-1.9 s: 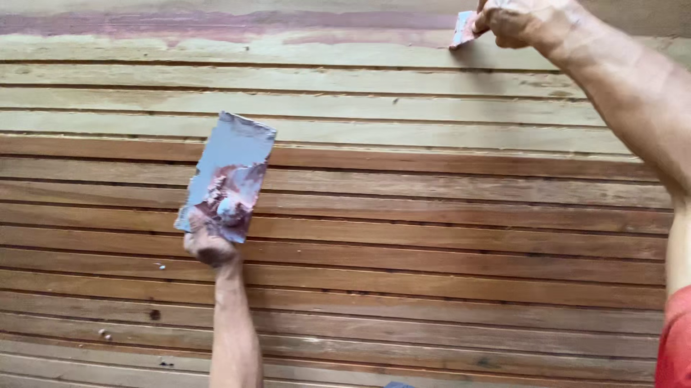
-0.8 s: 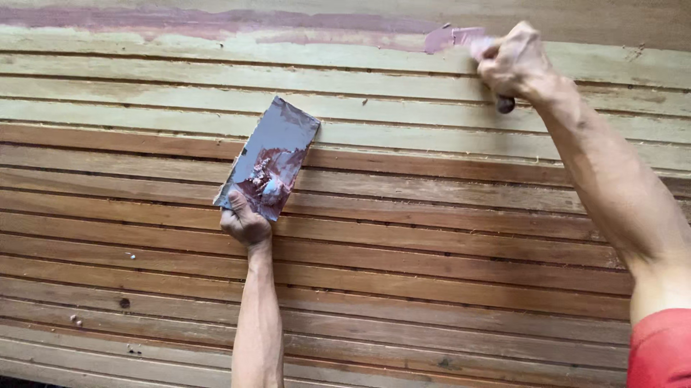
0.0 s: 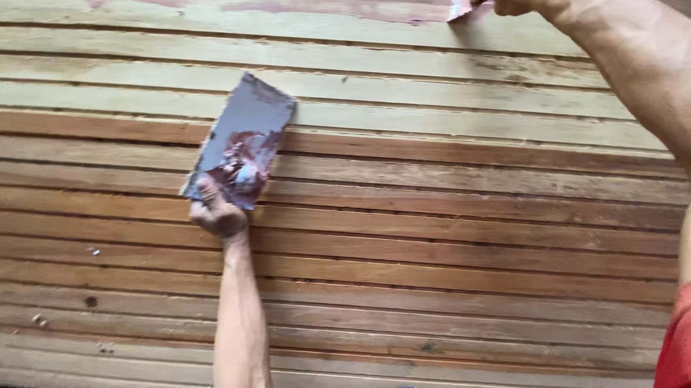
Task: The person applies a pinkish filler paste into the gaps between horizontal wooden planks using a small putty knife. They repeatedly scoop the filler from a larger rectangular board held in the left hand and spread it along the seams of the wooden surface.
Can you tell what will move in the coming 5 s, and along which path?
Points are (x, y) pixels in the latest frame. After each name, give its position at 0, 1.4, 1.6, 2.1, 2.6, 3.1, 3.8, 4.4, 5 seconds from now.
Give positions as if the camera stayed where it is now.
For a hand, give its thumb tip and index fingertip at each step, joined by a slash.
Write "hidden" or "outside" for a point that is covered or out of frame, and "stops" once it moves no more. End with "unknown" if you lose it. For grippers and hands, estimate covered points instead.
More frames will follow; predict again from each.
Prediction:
rectangular filler mixing board: (241, 141) (237, 134) (242, 135) (246, 133) (240, 133) (506, 191) (677, 376) (568, 257) (509, 201)
small putty knife: (464, 8) (617, 16) outside (336, 8) (536, 19) (542, 262) outside outside (561, 20)
left hand: (201, 180)/(216, 173) (202, 167)/(213, 173) (206, 164)/(217, 174) (208, 172)/(220, 168) (200, 174)/(221, 166) (439, 227)/(456, 208) (634, 374)/(603, 354) (518, 244)/(521, 235) (464, 198)/(464, 196)
right hand: (500, 12)/(490, 14) (650, 14)/(635, 11) outside (344, 8)/(341, 12) (553, 30)/(543, 31) (542, 283)/(547, 275) outside outside (578, 4)/(554, 9)

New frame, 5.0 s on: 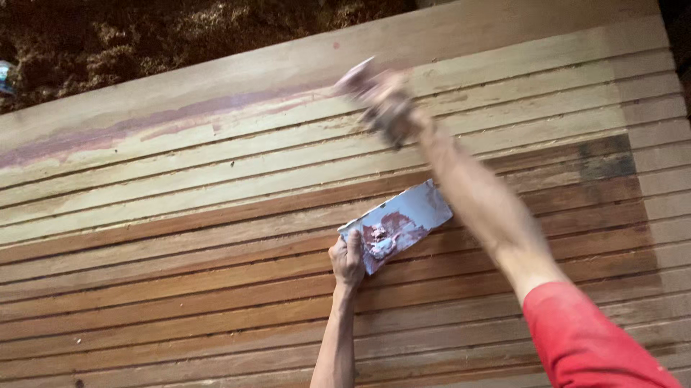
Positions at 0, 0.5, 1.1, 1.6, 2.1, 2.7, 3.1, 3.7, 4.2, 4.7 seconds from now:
rectangular filler mixing board: (395, 224) (369, 194) (384, 257) (411, 272) (353, 205) (354, 197) stops
small putty knife: (367, 86) (418, 222) (441, 319) (448, 311) (495, 119) (459, 57) (438, 65) (413, 57) (478, 60) (487, 64)
left hand: (353, 232)/(360, 229) (326, 228)/(341, 215) (328, 289)/(339, 269) (358, 285)/(369, 272) (319, 225)/(328, 213) (320, 226)/(323, 223) stops
right hand: (366, 76)/(364, 79) (420, 247)/(414, 218) (452, 331)/(441, 326) (485, 327)/(445, 318) (496, 130)/(495, 112) (479, 63)/(469, 73) (453, 86)/(439, 86) (438, 62)/(435, 68) (488, 68)/(481, 70) (501, 73)/(496, 80)

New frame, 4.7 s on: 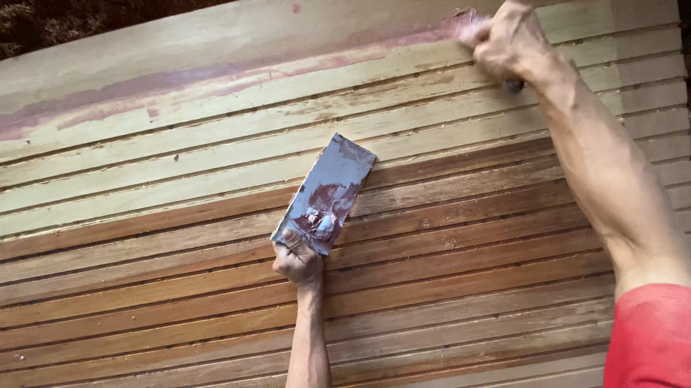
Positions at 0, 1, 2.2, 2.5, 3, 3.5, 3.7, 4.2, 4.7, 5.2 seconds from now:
rectangular filler mixing board: (326, 193) (326, 195) (321, 193) (328, 195) (325, 195) (315, 195) (325, 192) (353, 217) (380, 249) (369, 173)
small putty knife: (478, 34) (496, 14) (543, 4) (321, 46) (437, 28) (507, 66) (539, 84) (399, 298) (416, 317) (585, 36)
left hand: (288, 229)/(291, 223) (287, 231)/(288, 224) (287, 228)/(288, 225) (291, 230)/(292, 222) (287, 232)/(290, 226) (284, 232)/(290, 224) (295, 215)/(300, 204) (292, 260)/(307, 243) (312, 280)/(326, 260) (326, 202)/(333, 186)
right hand: (494, 46)/(487, 54) (517, 16)/(507, 18) (569, 39)/(545, 21) (360, 45)/(328, 48) (474, 26)/(449, 29) unknown

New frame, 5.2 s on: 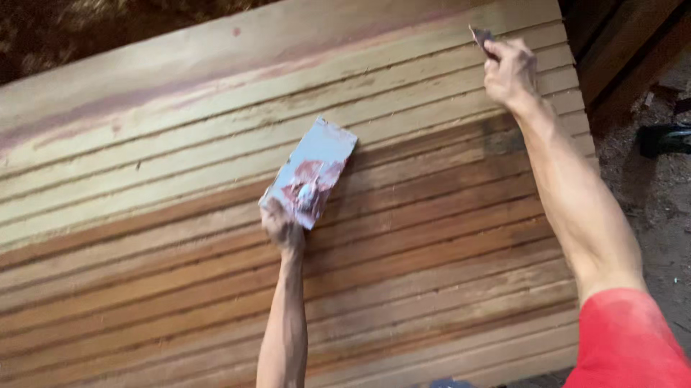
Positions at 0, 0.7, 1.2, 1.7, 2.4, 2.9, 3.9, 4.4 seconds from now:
small putty knife: (484, 43) (474, 34) (503, 22) outside (533, 11) outside outside hidden
left hand: (271, 201)/(280, 187) (275, 204)/(282, 202) (274, 205)/(281, 206) (274, 206)/(280, 208) (273, 207)/(279, 210) (270, 207)/(277, 207) (271, 207)/(278, 210) (268, 211)/(275, 218)
right hand: (489, 63)/(486, 51) (495, 43)/(476, 36) (514, 37)/(507, 28) outside (540, 27)/(528, 21) (538, 22)/(525, 3) (551, 21)/(543, 10) (524, 20)/(520, 12)

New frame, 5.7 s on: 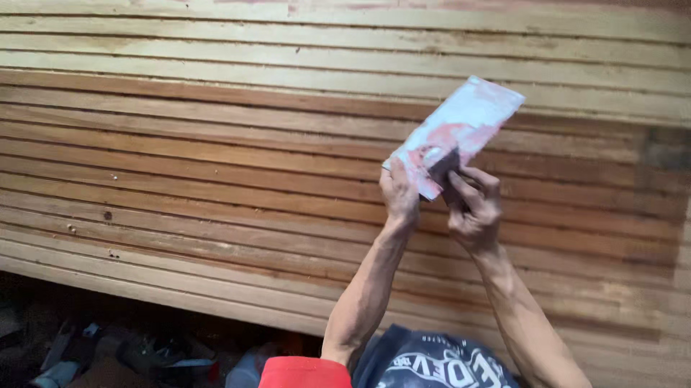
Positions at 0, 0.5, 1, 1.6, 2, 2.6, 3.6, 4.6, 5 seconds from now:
rectangular filler mixing board: (455, 136) (384, 148) (398, 221) (458, 226) (457, 246) (467, 259) (515, 255) (510, 291) (473, 277)
small putty knife: (448, 174) (434, 232) (417, 297) (619, 378) (635, 351) (650, 355) (616, 345) (533, 351) (632, 360)
left hand: (394, 157)/(414, 151) (321, 179)/(336, 166) (344, 248)/(353, 237) (421, 242)/(426, 220) (421, 254)/(427, 236) (432, 261)/(437, 244) (467, 247)/(478, 242) (466, 284)/(467, 280) (436, 280)/(442, 268)
right hand: (449, 189)/(453, 175) (431, 254)/(433, 237) (412, 315)/(409, 300) outside/(609, 380) (627, 366)/(629, 358) (649, 374)/(645, 364) (612, 366)/(617, 350) (562, 386)/(542, 363) (624, 379)/(631, 366)

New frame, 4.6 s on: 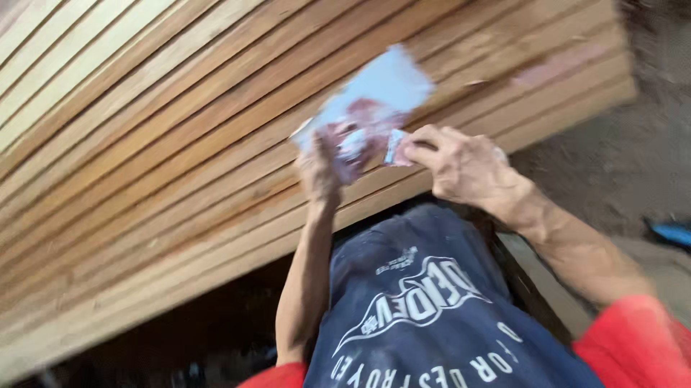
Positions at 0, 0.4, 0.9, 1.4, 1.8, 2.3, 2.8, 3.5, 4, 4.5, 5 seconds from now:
rectangular filler mixing board: (364, 112) (343, 125) (354, 122) (363, 119) (366, 104) (363, 88) (366, 87) (348, 111) (346, 124) (338, 129) (347, 96)
small putty knife: (403, 150) (535, 99) (521, 102) (570, 76) (586, 69) (571, 73) (585, 66) (491, 112) (479, 127) (508, 88) (361, 130)
left hand: (311, 133)/(328, 130) (295, 148)/(312, 137) (307, 142)/(324, 137) (316, 134)/(332, 128) (316, 118)/(334, 112) (313, 96)/(332, 96) (315, 97)/(333, 94) (300, 131)/(317, 119) (299, 149)/(316, 137) (296, 152)/(312, 137) (303, 132)/(324, 118)
right hand: (443, 162)/(415, 155) (536, 122)/(536, 105) (527, 120)/(519, 109) (573, 97)/(568, 88) (581, 89)/(576, 89) (565, 101)/(563, 82) (575, 84)/(577, 82) (496, 132)/(490, 118) (490, 140)/(484, 129) (500, 105)/(495, 103) (372, 147)/(366, 129)

